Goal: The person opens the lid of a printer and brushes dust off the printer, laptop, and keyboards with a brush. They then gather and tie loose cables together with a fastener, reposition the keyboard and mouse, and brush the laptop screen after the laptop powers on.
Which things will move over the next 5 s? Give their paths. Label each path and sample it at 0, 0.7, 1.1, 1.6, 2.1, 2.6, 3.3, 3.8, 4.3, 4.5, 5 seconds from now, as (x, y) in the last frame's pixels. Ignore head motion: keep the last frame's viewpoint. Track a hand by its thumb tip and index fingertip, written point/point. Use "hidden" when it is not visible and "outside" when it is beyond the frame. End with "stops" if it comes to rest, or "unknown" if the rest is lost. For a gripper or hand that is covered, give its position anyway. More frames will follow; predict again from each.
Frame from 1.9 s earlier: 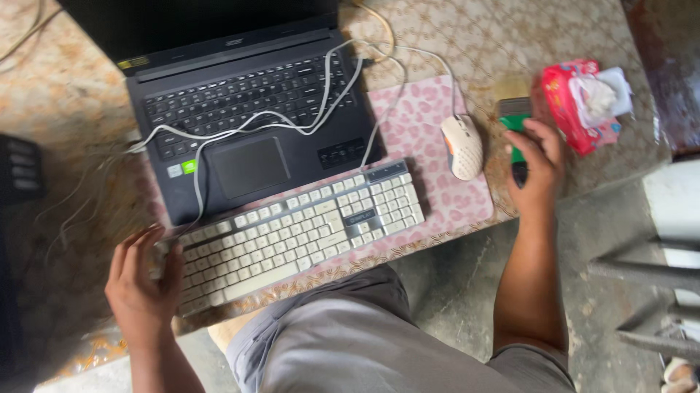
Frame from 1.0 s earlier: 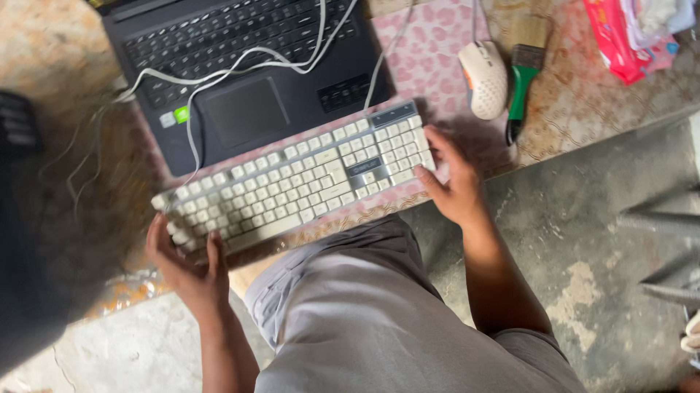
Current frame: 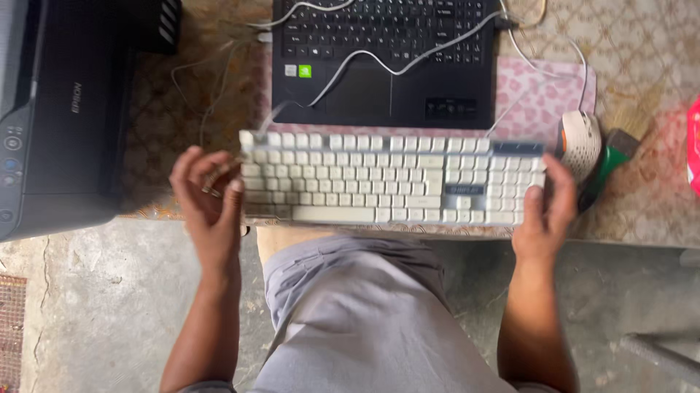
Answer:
white keyboard: (392, 180) (384, 187) (375, 174) stops
black Acer laptop: (383, 38) (383, 38) (391, 35) (401, 30) (391, 46) (392, 42) (374, 0) outside outside stops
left hand: (240, 177)/(196, 147) (264, 181)/(230, 157) (265, 181)/(248, 164) (261, 174)/(254, 161) (256, 162)/(250, 153) (224, 124)/(215, 102) (326, 144)/(308, 115) (335, 133)/(319, 116) (307, 135)/(289, 110) (269, 151)/(248, 129) (268, 159)/(249, 145)
right hand: (535, 187)/(548, 157) (536, 57)/(569, 29) unknown

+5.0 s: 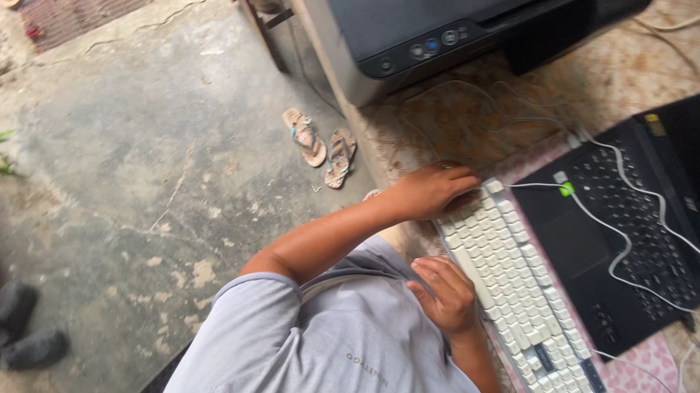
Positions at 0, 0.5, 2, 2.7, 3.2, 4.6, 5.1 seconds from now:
small white twist tie: (317, 189) (317, 189) (317, 189) (317, 189) (317, 189) (264, 154) (289, 163)
left hand: (471, 203)/(476, 184) (479, 210)/(485, 191) (294, 167)/(289, 162) (271, 153)/(267, 152) (304, 178)/(291, 166) (268, 158)/(265, 159) (313, 182)/(297, 164)
right hand: (407, 277)/(417, 263) (409, 261)/(414, 256) (421, 197)/(442, 192) (436, 219)/(464, 220) (421, 208)/(442, 204) (431, 232)/(457, 234) (403, 207)/(420, 197)

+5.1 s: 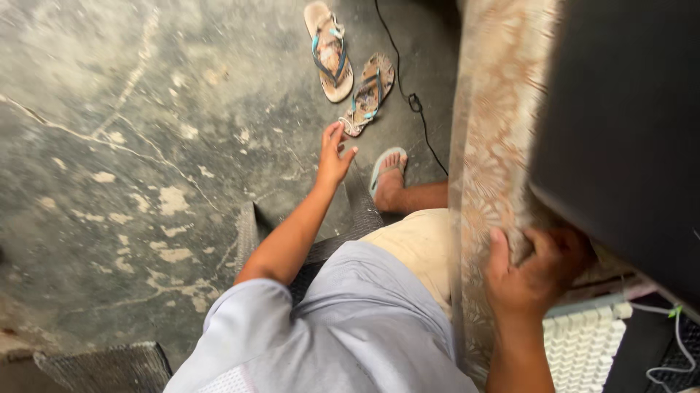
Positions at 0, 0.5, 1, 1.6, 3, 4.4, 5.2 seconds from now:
small white twist tie: (345, 123) outside outside outside hidden hidden hidden
left hand: (357, 149)/(344, 121) outside outside outside outside outside outside
right hand: (492, 233)/(529, 232) outside outside outside outside outside outside

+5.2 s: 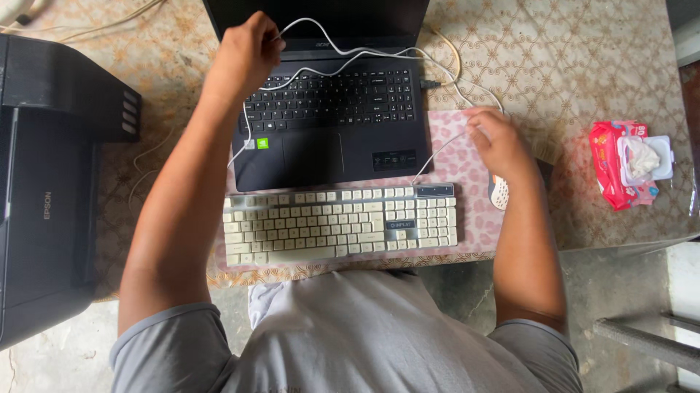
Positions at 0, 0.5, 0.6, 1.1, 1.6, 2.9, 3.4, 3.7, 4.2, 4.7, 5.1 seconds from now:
small white twist tie: hidden hidden hidden (456, 99) (470, 87) (497, 81) (323, 112) (297, 67) (300, 71) (304, 88) (300, 107)
white keyboard and mouse cables: (339, 55) (337, 86) (339, 84) (351, 90) (350, 93) (332, 56) (328, 67) (319, 69) (324, 78) (323, 86) (326, 94)
left hand: (278, 43)/(273, 40) (299, 91)/(295, 65) (300, 89)/(296, 72) (323, 100)/(323, 77) (324, 99)/(315, 78) (286, 44)/(280, 43) (300, 68)/(293, 70) (293, 75)/(288, 76) (297, 79)/(295, 76) (299, 84)/(297, 77) (285, 92)/(287, 88)
right hand: (466, 130)/(469, 126) (483, 151)/(489, 152) (486, 156)/(493, 156) (463, 113)/(465, 110) (478, 97)/(481, 94) (506, 91)/(510, 86) (330, 122)/(330, 128) (305, 93)/(296, 95) (307, 101)/(302, 105) (309, 110)/(308, 103) (415, 17)/(413, 15)

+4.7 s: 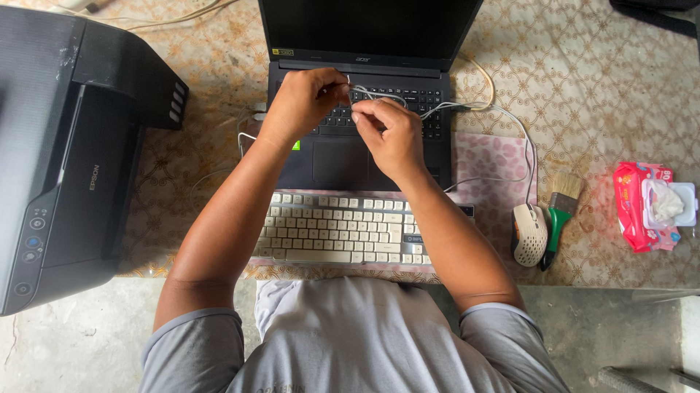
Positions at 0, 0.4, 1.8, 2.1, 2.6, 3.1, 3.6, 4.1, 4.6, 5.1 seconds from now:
small white twist tie: (350, 93) (343, 110) (337, 137) (330, 131) hidden hidden hidden hidden hidden hidden
white keyboard and mouse cables: (366, 93) (368, 101) (358, 128) (356, 122) (353, 126) (366, 109) (335, 104) (339, 103) (372, 91) (365, 19)
beige power cable: (488, 79) (488, 79) outside (225, 25) (305, 100) (320, 99) (315, 93) (336, 104) (376, 79) (380, 2)
left hand: (345, 89)/(344, 83) (332, 94)/(334, 91) (330, 122)/(333, 117) (326, 118)/(327, 111) (336, 114)/(340, 115) (335, 106)/(342, 103) (340, 109)/(345, 94) (339, 109)/(326, 84) (338, 84)/(323, 82) outside
right hand: (352, 113)/(353, 106) (456, 42)/(454, 41) outside (282, 44)/(255, 32) (335, 117)/(323, 108) (338, 120)/(327, 100) (343, 112)/(337, 92) (348, 107)/(345, 98) (419, 68)/(427, 72) (486, 102)/(490, 105)

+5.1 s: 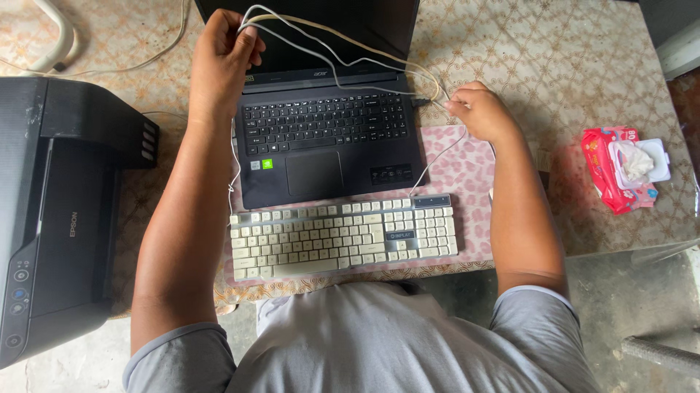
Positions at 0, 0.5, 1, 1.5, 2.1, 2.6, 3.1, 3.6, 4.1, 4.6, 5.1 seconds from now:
small white twist tie: hidden hidden hidden hidden (290, 69) (293, 72) (308, 82) (312, 84) (318, 97) (322, 109) (306, 76)
white keyboard and mouse cables: (317, 46) (306, 61) (330, 52) (319, 80) (315, 80) (316, 87) (310, 86) (318, 93) (325, 100) (327, 113) (308, 85)
beige power cable: (323, 29) (323, 47) (330, 52) (323, 66) (317, 69) (318, 76) (310, 84) (318, 91) (325, 99) (327, 113) (308, 85)
left hand: (253, 24)/(252, 29) (279, 46)/(268, 49) (285, 69)/(276, 84) (286, 52)/(280, 77) (289, 66)/(290, 61) (289, 70)/(287, 65) (301, 88)/(298, 85) (305, 95)/(304, 80) (307, 105)/(310, 86) (308, 110)/(316, 95) (303, 80)/(304, 89)
right hand: (447, 101)/(453, 103) (366, 139)/(367, 140) (359, 66)/(370, 73) (314, 112)/(315, 126) (296, 76)/(287, 82) (298, 96)/(300, 99) (309, 74)/(311, 76) (312, 65)/(313, 79) (314, 77)/(317, 90) (311, 89)/(312, 103) (315, 87)/(305, 83)

